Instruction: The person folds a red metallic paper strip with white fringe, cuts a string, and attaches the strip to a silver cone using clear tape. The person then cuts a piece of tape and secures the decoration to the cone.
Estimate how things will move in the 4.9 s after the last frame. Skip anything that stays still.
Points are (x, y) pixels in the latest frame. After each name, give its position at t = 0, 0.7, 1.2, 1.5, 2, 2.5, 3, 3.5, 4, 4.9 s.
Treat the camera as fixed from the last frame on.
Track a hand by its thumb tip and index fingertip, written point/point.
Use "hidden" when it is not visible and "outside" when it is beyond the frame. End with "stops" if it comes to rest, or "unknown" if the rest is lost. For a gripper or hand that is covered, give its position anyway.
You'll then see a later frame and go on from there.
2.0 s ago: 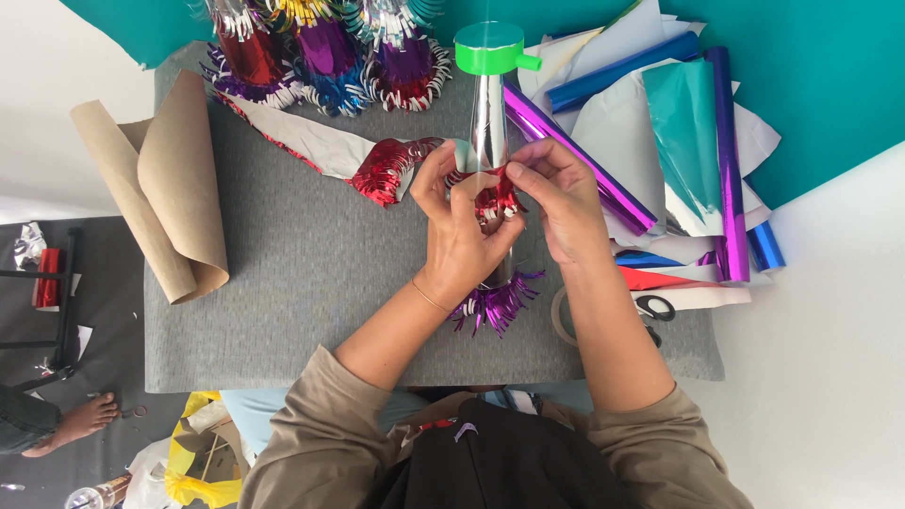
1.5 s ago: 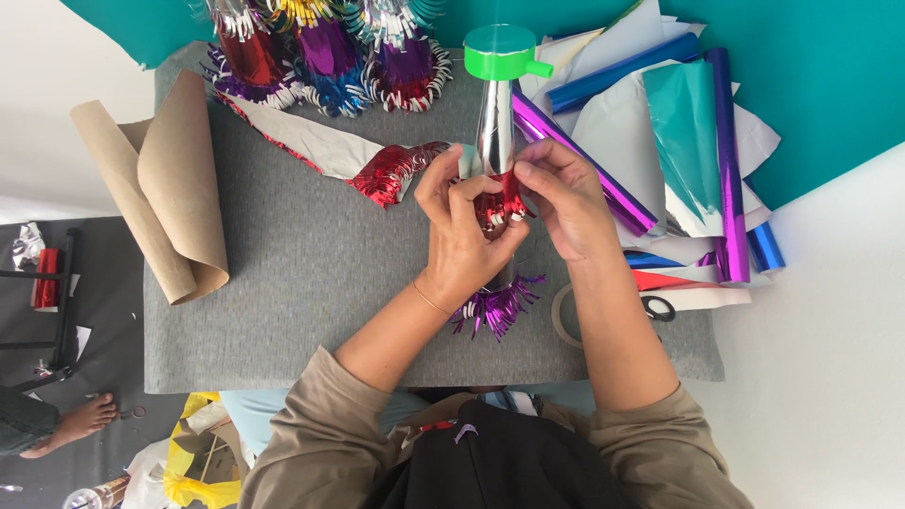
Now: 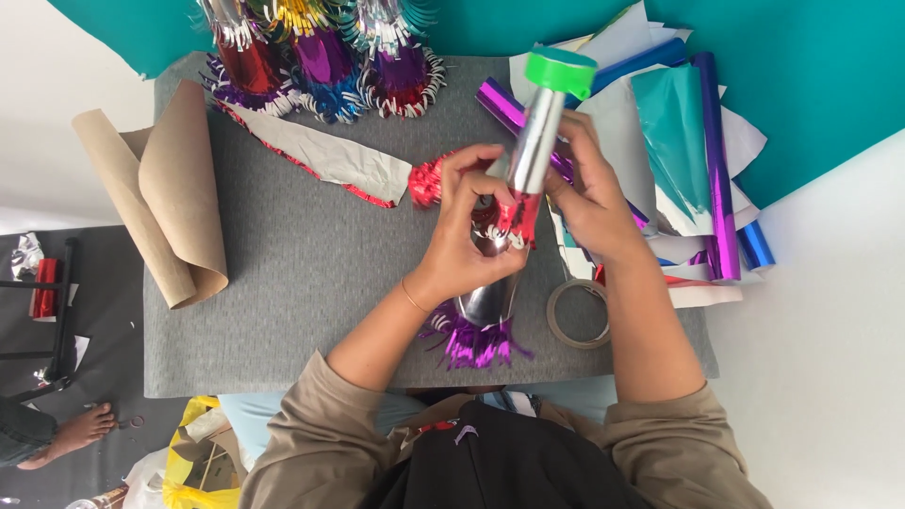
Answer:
silver cone horn with green cap and purple fringe: (519, 198) (521, 197) (522, 196) (523, 195) (511, 190) (511, 187) (504, 198) (494, 205) (515, 186) (541, 168)
red metallic fringed strip with white back: (509, 215) (522, 205) (534, 209) (524, 206) (523, 194) (522, 192) (536, 193) (523, 189) (518, 200) (531, 200)
left hand: (522, 238)/(504, 200) (528, 232)/(497, 167) (527, 227)/(497, 178) (525, 227)/(498, 182) (518, 217)/(485, 171) (509, 216)/(481, 166) (506, 231)/(476, 170) (498, 232)/(488, 168) (517, 228)/(490, 169) (522, 192)/(530, 177)
right hand: (534, 165)/(532, 116) (543, 174)/(528, 161) (569, 168)/(531, 174) (544, 187)/(528, 179) (531, 192)/(526, 175) (543, 185)/(540, 184) (565, 181)/(569, 153) (572, 192)/(549, 219) (562, 208)/(546, 198) (525, 191)/(587, 164)

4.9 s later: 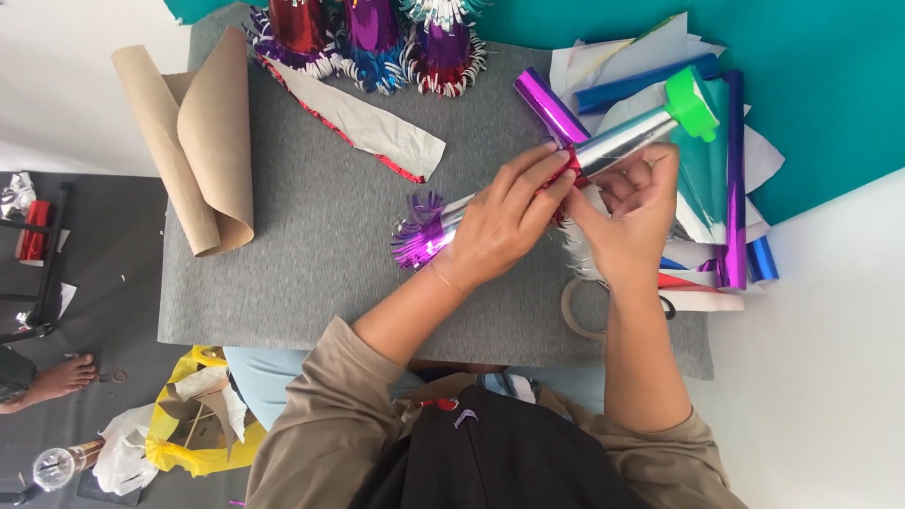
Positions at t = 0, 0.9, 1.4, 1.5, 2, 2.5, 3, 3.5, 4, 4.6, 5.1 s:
silver cone horn with green cap and purple fringe: (583, 160) (593, 239) (590, 249) (583, 244) (562, 242) (566, 240) (506, 228) (491, 244) (516, 244) (449, 216) (446, 212)
red metallic fringed strip with white back: (568, 191) (581, 257) (578, 267) (571, 266) (572, 276) (569, 282) (522, 260) (513, 298) (532, 301) (476, 263) (484, 260)
left hand: (561, 181)/(574, 166) (533, 287)/(512, 232) (520, 281)/(562, 258) (525, 279)/(557, 252) (518, 284)/(540, 247) (524, 289)/(535, 245) (497, 308)/(455, 234) (493, 325)/(453, 256) (494, 299)/(492, 260) (417, 215)/(467, 197) (420, 245)/(443, 184)
right hand: (561, 182)/(626, 161) (558, 261)/(582, 212) (549, 272)/(580, 223) (555, 271)/(588, 220) (598, 252)/(610, 233) (593, 269)/(580, 269) (592, 262)/(580, 245) (578, 298)/(542, 309) (549, 283)/(549, 269) (475, 251)/(474, 230) (545, 320)/(561, 304)

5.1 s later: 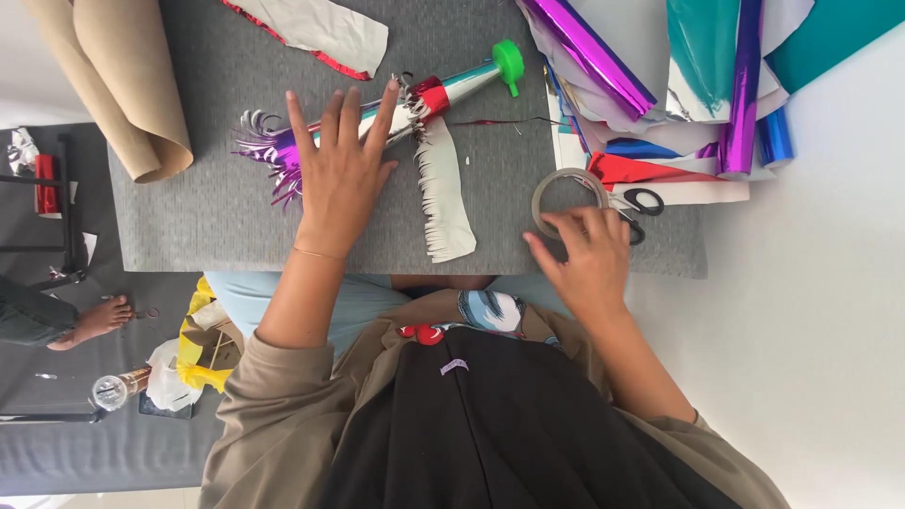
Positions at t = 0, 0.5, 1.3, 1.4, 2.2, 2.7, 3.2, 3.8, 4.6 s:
silver cone horn with green cap and purple fringe: (396, 116) (380, 124) stops
roll of clear tape: (570, 202) (543, 226) (486, 269) (483, 273) (497, 275) (478, 275) (495, 272) (501, 266) (487, 288)
left hand: (387, 163)/(392, 82) (473, 222)/(463, 172) (491, 274)/(489, 236) (493, 273)/(490, 236) (501, 287)/(508, 249) (493, 259)/(503, 237) (501, 267)/(514, 233) (510, 270)/(520, 240) (464, 251)/(503, 232)
right hand: (530, 234)/(546, 215) (576, 248)/(570, 243) (545, 235)/(541, 194) (535, 232)/(538, 185) (556, 187)/(561, 185) (510, 225)/(501, 235) (543, 204)/(537, 203) (544, 192)/(553, 183) (546, 227)/(556, 212)

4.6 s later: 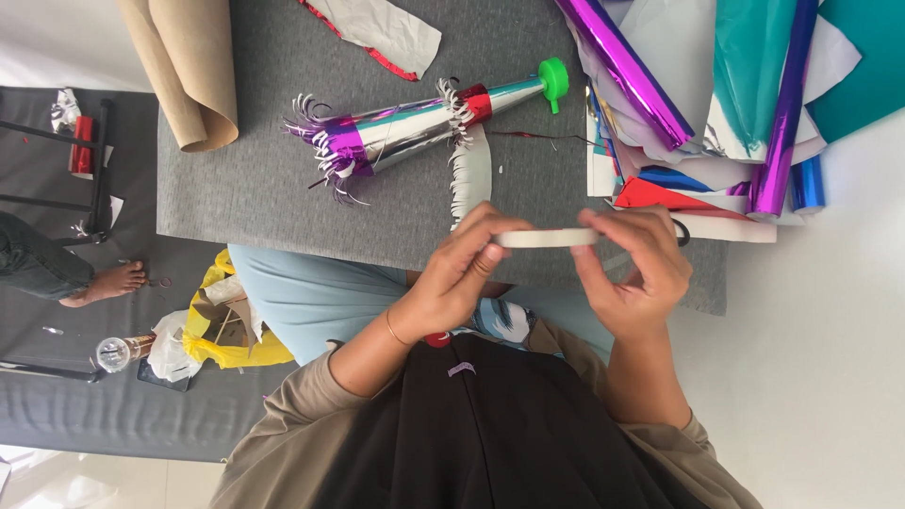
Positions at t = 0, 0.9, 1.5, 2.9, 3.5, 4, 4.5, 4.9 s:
roll of clear tape: (546, 238) (516, 257) (513, 250) (511, 249) (510, 247) (502, 247) (488, 246) (484, 250)
left hand: (495, 243)/(534, 229) (485, 225)/(520, 239) (484, 217)/(518, 226) (486, 218)/(518, 222) (486, 215)/(518, 219) (474, 207)/(511, 212) (458, 212)/(489, 208) (461, 206)/(489, 207)
right hand: (574, 231)/(586, 217) (544, 293)/(535, 309) (542, 282)/(536, 291) (539, 283)/(529, 290) (540, 279)/(526, 287) (540, 274)/(522, 223) (534, 255)/(531, 249) (536, 251)/(530, 256)

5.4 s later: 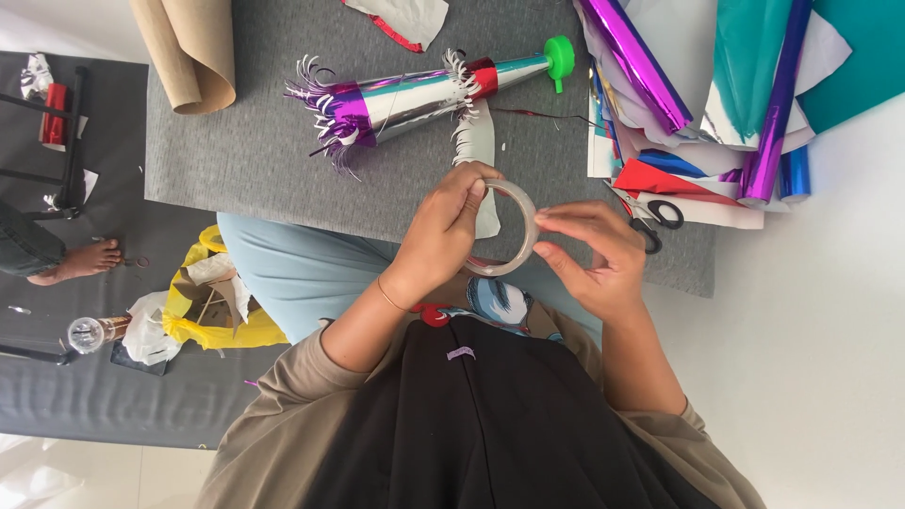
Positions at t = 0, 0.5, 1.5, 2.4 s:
roll of clear tape: (496, 226) (519, 216) (550, 215) (560, 206)
black-handled scissors: (643, 213) (643, 213) (643, 213) (619, 241)
left hand: (473, 181)/(507, 183) (501, 185)/(530, 160) (565, 211)/(577, 170) (563, 214)/(595, 177)
right hand: (534, 237)/(539, 222) (562, 208)/(555, 204) (656, 182)/(661, 155) (613, 266)/(620, 222)

